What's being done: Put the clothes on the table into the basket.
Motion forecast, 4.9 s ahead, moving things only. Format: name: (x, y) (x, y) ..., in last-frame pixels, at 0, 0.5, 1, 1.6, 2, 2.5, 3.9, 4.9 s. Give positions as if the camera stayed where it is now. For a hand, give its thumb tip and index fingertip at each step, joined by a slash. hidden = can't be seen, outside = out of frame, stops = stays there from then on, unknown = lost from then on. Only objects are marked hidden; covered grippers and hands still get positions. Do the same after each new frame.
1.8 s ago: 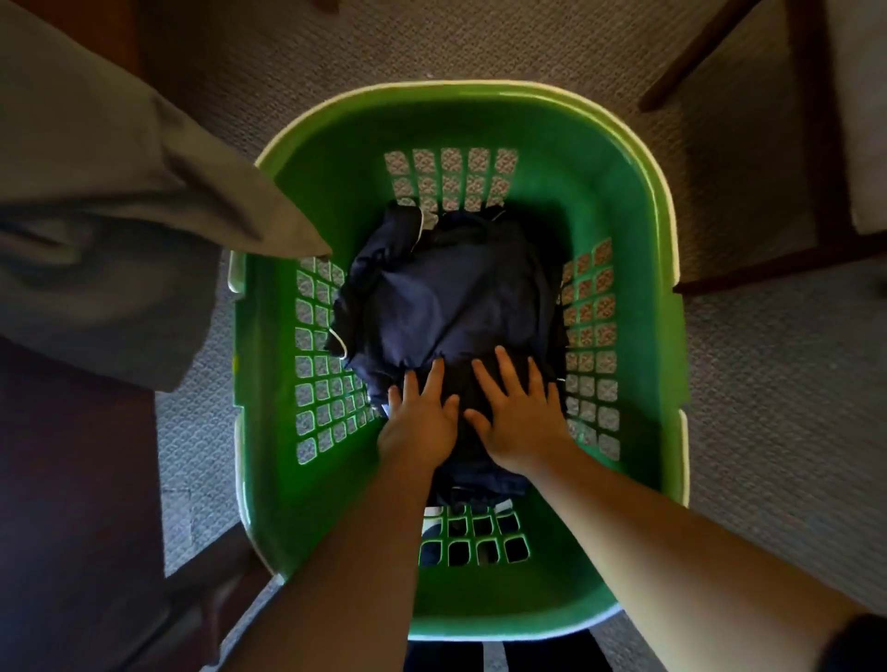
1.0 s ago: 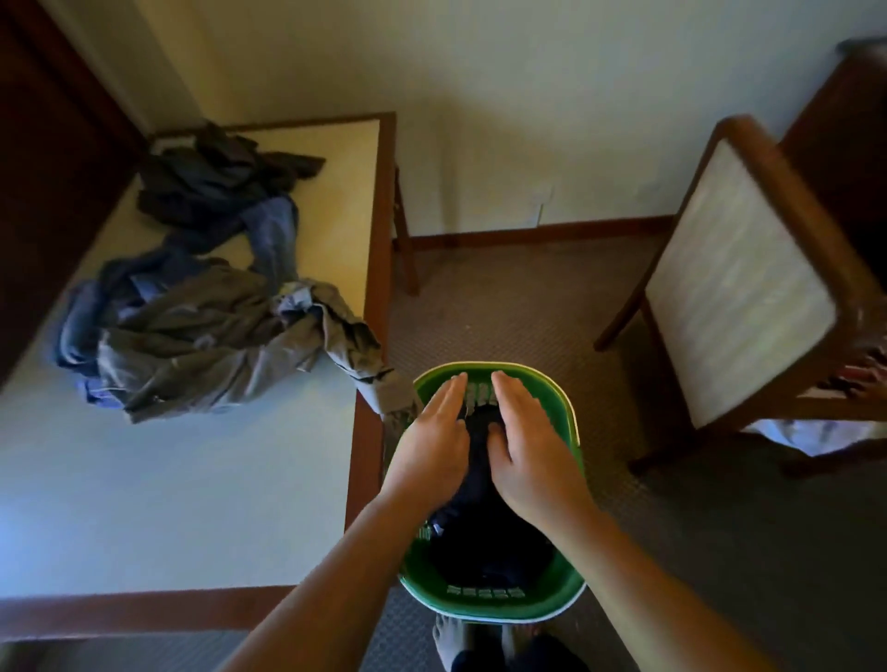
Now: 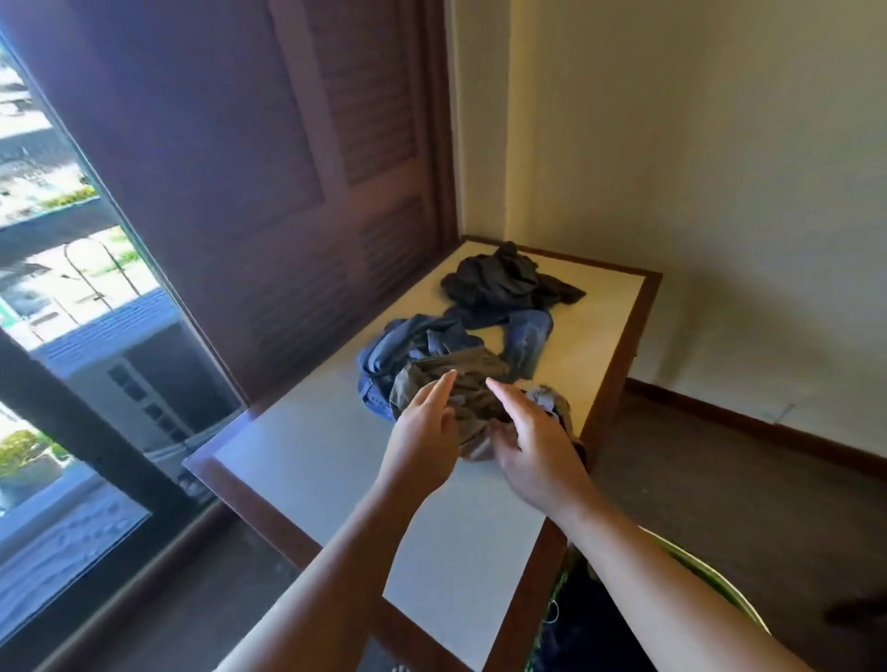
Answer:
khaki trousers: (471, 388) (482, 423) (458, 433) (443, 431) (487, 437) (494, 450) (537, 504) (489, 468)
blue jeans: (423, 344) (423, 344) (423, 344) (423, 344) (423, 344) (430, 352) (421, 431) (452, 421)
left hand: (441, 410)/(449, 369) (418, 400)/(418, 365) (411, 365)/(419, 367) (414, 357)/(421, 362) (433, 393)/(425, 333) (425, 382)/(427, 364) (394, 459)/(387, 430) (461, 422)/(495, 392)
right hand: (488, 422)/(488, 376) (447, 442)/(472, 389) (420, 404)/(432, 401) (404, 395)/(431, 367) (458, 419)/(472, 388) (464, 430)/(480, 399) (543, 517)/(544, 481) (490, 465)/(498, 457)

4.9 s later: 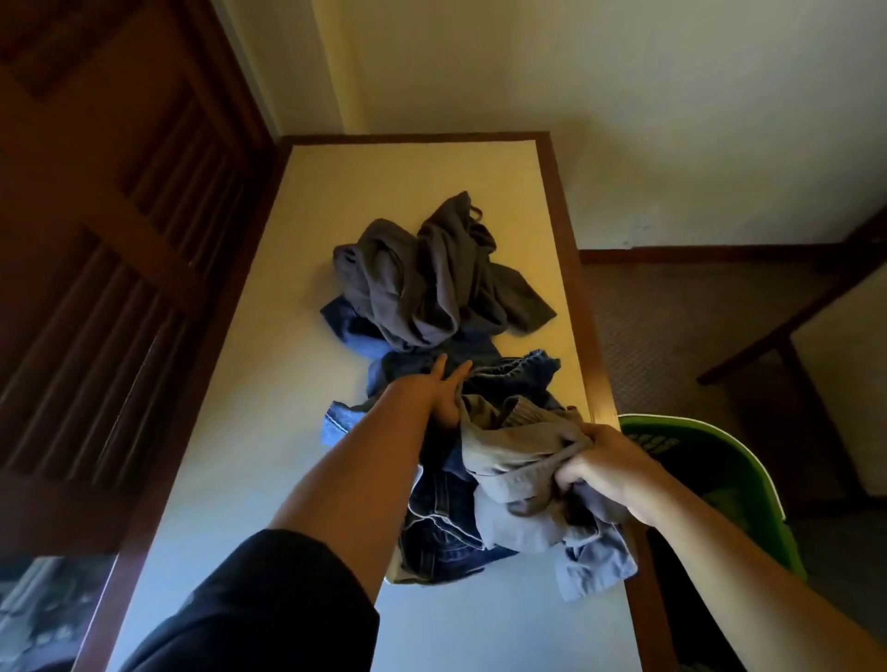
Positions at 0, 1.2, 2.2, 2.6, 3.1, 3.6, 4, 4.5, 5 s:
khaki trousers: (527, 471) (557, 533) outside outside outside hidden hidden hidden hidden
blue jeans: (443, 430) (420, 434) outside outside outside (874, 661) (810, 653) stops
left hand: (452, 424)/(467, 362) (377, 469)/(346, 394) outside/(785, 605) outside/(824, 588) outside (813, 626)/(788, 591) (759, 603)/(753, 551) (590, 539)/(578, 474) (358, 380)/(336, 345)
right hand: (563, 492)/(551, 466) (576, 452)/(585, 461) outside outside/(877, 569) outside outside (856, 625)/(819, 564) (656, 543)/(628, 480) (437, 368)/(437, 335)

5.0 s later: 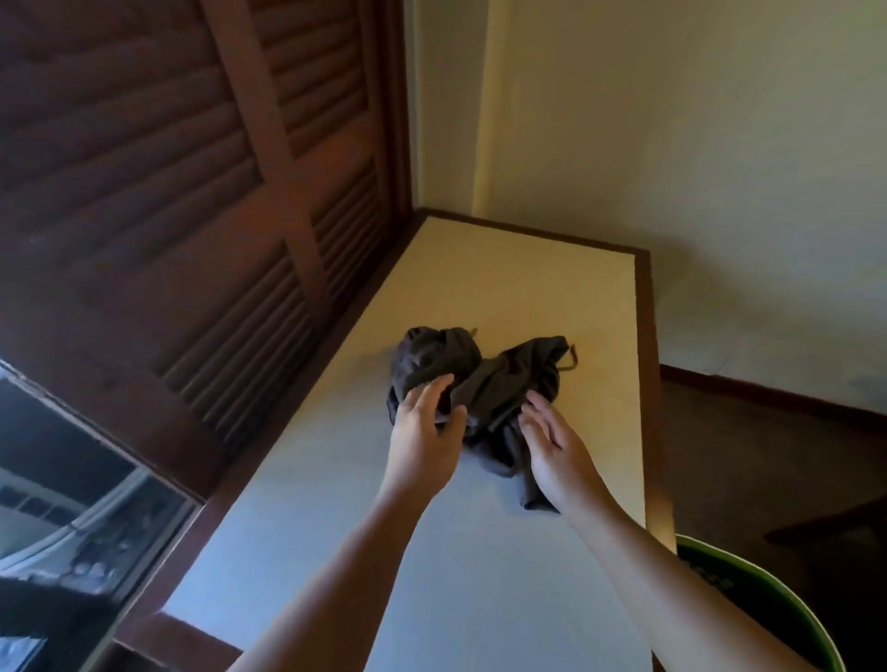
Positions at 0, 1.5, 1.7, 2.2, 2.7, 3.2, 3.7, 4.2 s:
dark grey drawstring garment: (482, 395) (677, 561) (832, 668) outside outside outside outside outside
left hand: (459, 407)/(447, 375) (676, 612)/(636, 514) outside/(771, 583) outside outside/(772, 646) outside/(686, 592) (679, 640)/(651, 612) (685, 642)/(650, 594)
right hand: (524, 416)/(528, 390) (715, 564)/(710, 549) (884, 665)/(859, 642) outside outside (742, 669)/(751, 644) (696, 645)/(690, 624) (702, 649)/(698, 626)

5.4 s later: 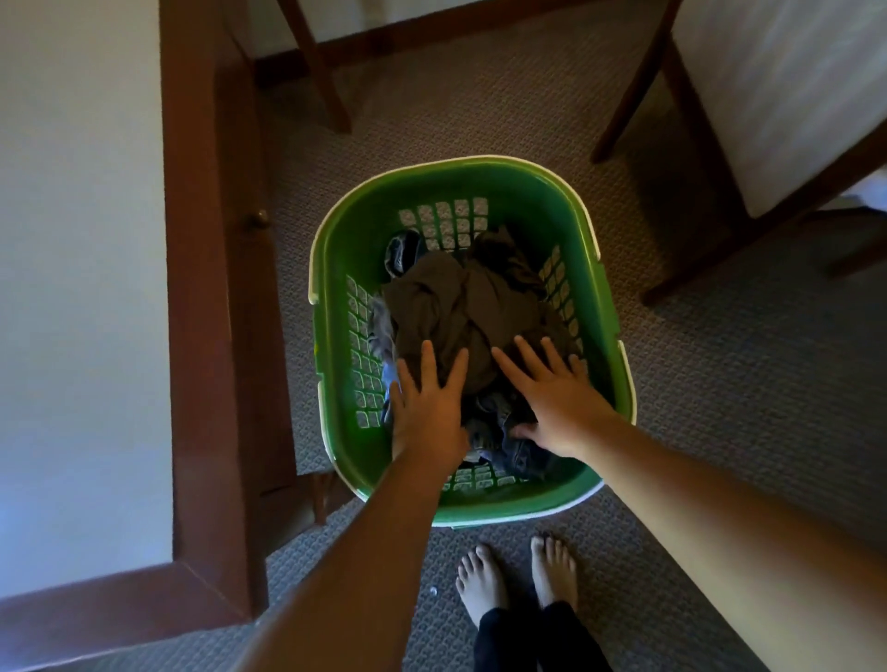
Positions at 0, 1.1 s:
left hand: (466, 423)/(461, 347) (461, 415)/(465, 370)
right hand: (506, 429)/(496, 345) (497, 429)/(475, 364)

